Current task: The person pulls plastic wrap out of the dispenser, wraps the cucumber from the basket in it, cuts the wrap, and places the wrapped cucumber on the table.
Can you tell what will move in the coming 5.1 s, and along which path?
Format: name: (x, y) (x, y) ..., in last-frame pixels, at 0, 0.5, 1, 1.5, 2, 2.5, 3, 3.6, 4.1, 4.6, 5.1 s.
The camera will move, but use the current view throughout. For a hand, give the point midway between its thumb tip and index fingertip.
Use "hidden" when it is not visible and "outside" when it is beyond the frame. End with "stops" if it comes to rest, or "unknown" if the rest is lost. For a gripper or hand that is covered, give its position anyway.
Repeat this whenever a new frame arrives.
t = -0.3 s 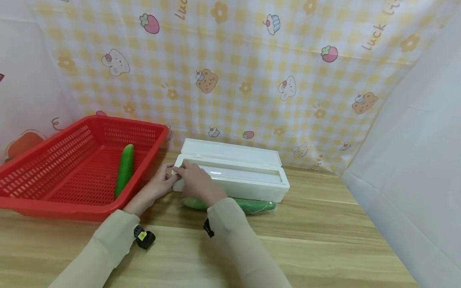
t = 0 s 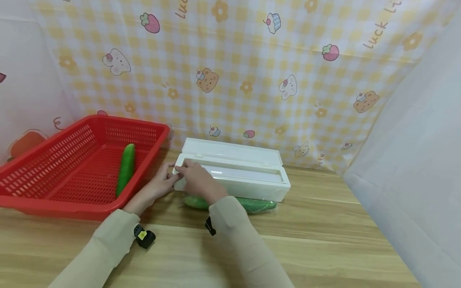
right hand: (176, 177) (180, 178) (187, 178) (201, 180) (221, 182) (233, 183) (234, 182) (239, 182) (257, 184) (276, 185) (282, 186)

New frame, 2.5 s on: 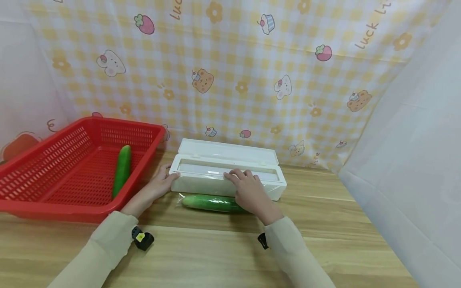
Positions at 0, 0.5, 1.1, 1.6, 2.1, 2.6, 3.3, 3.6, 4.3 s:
left hand: (172, 169) (172, 169) (172, 169) (171, 168) (171, 169) (171, 169) (171, 169) (173, 169) (208, 201)
right hand: (229, 183) (231, 182) (235, 182) (254, 183) (272, 185) (278, 185) (281, 186) (281, 186) (247, 205)

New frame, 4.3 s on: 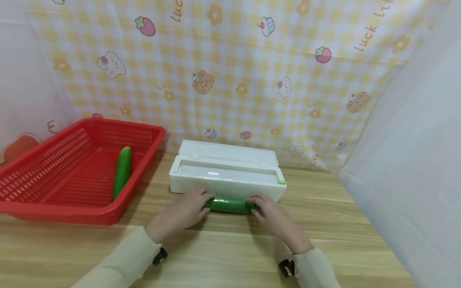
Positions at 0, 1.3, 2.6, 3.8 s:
cucumber in clear plastic wrap: (228, 206) (227, 226) (226, 225) (232, 215)
left hand: (209, 203) (206, 231) (205, 223) (214, 211)
right hand: (247, 206) (247, 234) (247, 231) (249, 220)

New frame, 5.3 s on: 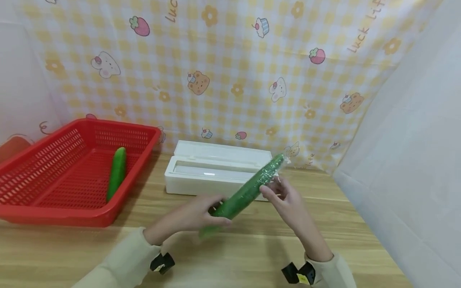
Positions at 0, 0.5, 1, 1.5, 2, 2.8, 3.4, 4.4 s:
cucumber in clear plastic wrap: (244, 196) (246, 206) (247, 214) (244, 211) (237, 209) (238, 202) (239, 197) (237, 184)
left hand: (228, 217) (230, 228) (224, 241) (217, 235) (213, 229) (215, 213) (222, 205) (182, 172)
right hand: (264, 183) (277, 175) (285, 175) (287, 177) (282, 179) (288, 179) (282, 179) (283, 179)

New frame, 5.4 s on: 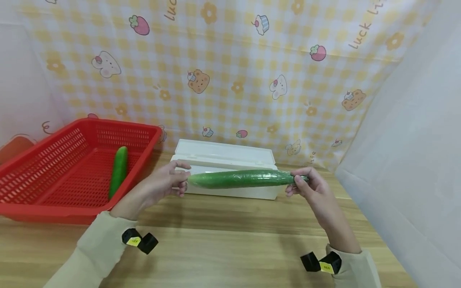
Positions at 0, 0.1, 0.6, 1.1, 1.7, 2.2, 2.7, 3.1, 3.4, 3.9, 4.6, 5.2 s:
cucumber in clear plastic wrap: (241, 178) (242, 179) (240, 177) (241, 179) (238, 191) (234, 189) (233, 198) (232, 199) (233, 199) (232, 206) (234, 204) (246, 197)
left hand: (187, 171) (189, 174) (186, 177) (185, 178) (202, 193) (197, 201) (200, 204) (208, 201) (208, 201) (210, 206) (210, 186) (188, 185)
right hand: (291, 178) (291, 177) (288, 174) (293, 176) (285, 178) (270, 187) (274, 207) (269, 207) (264, 204) (249, 212) (254, 212) (266, 206)

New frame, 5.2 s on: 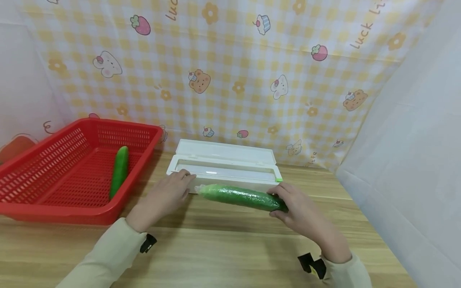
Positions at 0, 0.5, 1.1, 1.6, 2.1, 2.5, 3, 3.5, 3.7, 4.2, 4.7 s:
cucumber in clear plastic wrap: (246, 198) (272, 183) (304, 176) (320, 190) (321, 198) (321, 199) stops
left hand: (188, 185) (188, 186) (187, 186) (187, 187) (187, 186) (187, 187) (187, 187) (187, 188) (187, 188) (189, 181) (187, 171)
right hand: (267, 206) (288, 195) (313, 189) (321, 203) (321, 212) (321, 214) (322, 214) (325, 209) (326, 206) (323, 193) (279, 176)

